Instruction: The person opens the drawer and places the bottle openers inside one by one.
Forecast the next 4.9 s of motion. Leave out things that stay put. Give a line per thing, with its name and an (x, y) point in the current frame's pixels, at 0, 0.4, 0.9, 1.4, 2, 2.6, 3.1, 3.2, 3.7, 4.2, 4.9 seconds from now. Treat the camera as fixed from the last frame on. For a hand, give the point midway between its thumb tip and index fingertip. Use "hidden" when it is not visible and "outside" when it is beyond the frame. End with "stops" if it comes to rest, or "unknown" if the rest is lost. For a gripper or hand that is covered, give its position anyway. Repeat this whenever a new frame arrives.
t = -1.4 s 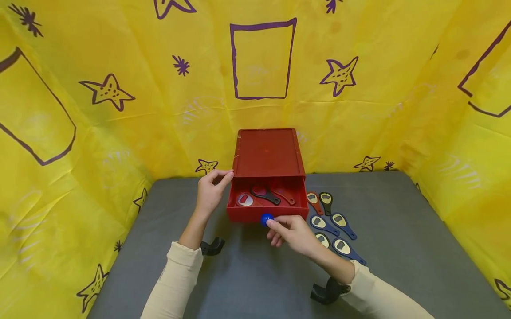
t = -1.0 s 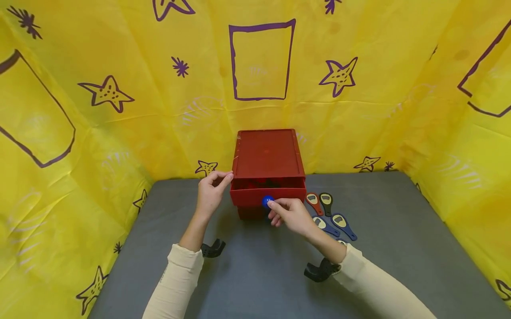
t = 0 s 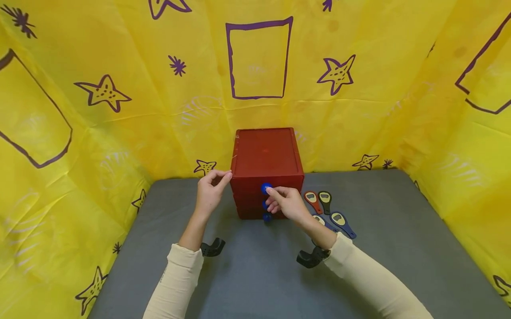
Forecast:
red drawer with blue knob: (264, 202) (264, 202) (266, 201) (267, 212) (269, 229) stops
right hand: (263, 194) (270, 210) (263, 211) (263, 227) (265, 249) (264, 251) (274, 259) (282, 258) (320, 236) (344, 246) (349, 258)

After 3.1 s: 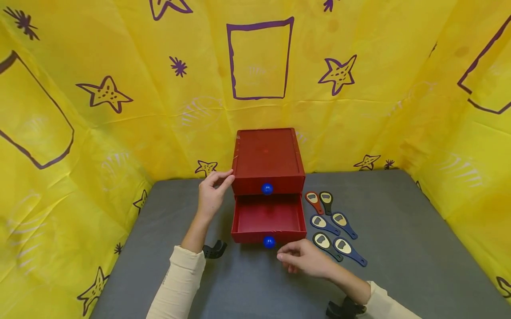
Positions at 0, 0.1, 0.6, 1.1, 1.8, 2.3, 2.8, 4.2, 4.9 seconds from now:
blue bottle opener: (348, 251) (348, 251) (348, 251) (348, 251) (345, 248) (346, 246) (330, 224) (261, 213) (249, 216)
right hand: (275, 260) (283, 259) (321, 237) (345, 247) (351, 259) (352, 255) (337, 234) (265, 220) (248, 222)

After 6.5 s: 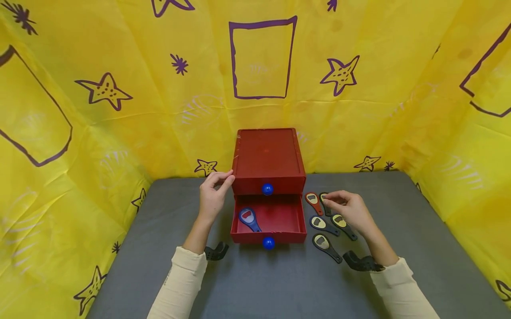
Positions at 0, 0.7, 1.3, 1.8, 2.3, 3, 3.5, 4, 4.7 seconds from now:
blue bottle opener: (343, 225) (343, 225) (341, 224) (341, 224) (341, 224) (345, 222) (344, 214) (335, 208) (314, 209)
right hand: (323, 202) (339, 216) (347, 230) (345, 234) (346, 233) (348, 232) (348, 224) (341, 218) (319, 219)

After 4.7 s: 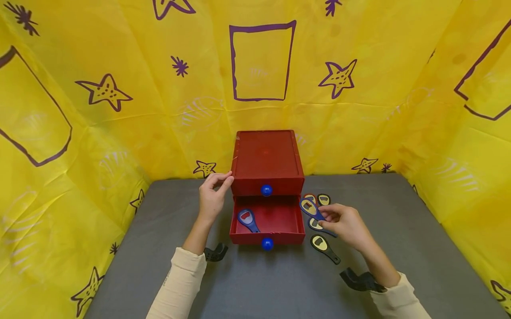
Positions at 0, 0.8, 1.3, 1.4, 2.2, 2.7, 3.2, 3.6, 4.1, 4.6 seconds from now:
blue bottle opener: (312, 210) (276, 213) (268, 213) (267, 213) (265, 217) stops
right hand: (318, 219) (281, 220) (272, 220) (270, 220) (263, 219) (281, 213) (300, 208) (309, 203) (318, 201) (323, 204)

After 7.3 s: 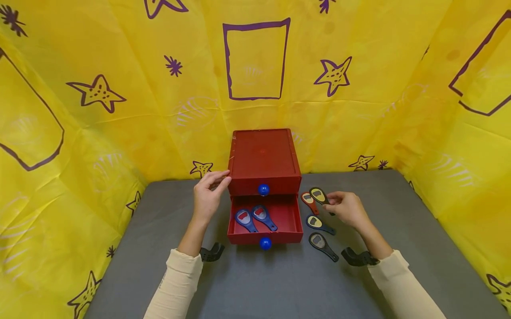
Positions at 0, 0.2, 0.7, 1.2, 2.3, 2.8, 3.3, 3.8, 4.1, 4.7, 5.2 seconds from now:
black bottle opener: (320, 197) (317, 197) (309, 201) (298, 206) (284, 206) (279, 208) (280, 217) stops
right hand: (325, 203) (321, 204) (313, 208) (303, 212) (288, 213) (285, 217) (279, 214) (285, 213) (283, 219) (270, 245) (261, 264)

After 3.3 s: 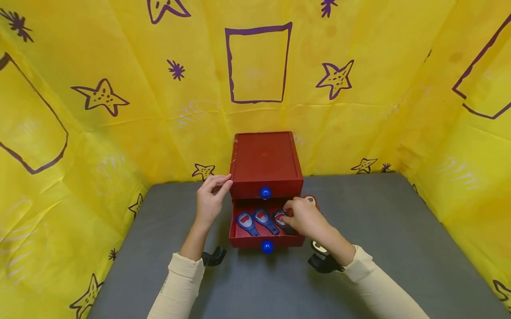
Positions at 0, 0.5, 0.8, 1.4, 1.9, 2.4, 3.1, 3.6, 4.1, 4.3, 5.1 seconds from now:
red drawer with blue knob: (267, 237) (267, 237) (267, 237) (267, 237) (267, 237) (267, 236) (268, 224) (266, 210) (266, 205) stops
right hand: (281, 218) (287, 216) (285, 223) (272, 249) (263, 267) (263, 265) (262, 242) (261, 222) (261, 216) stops

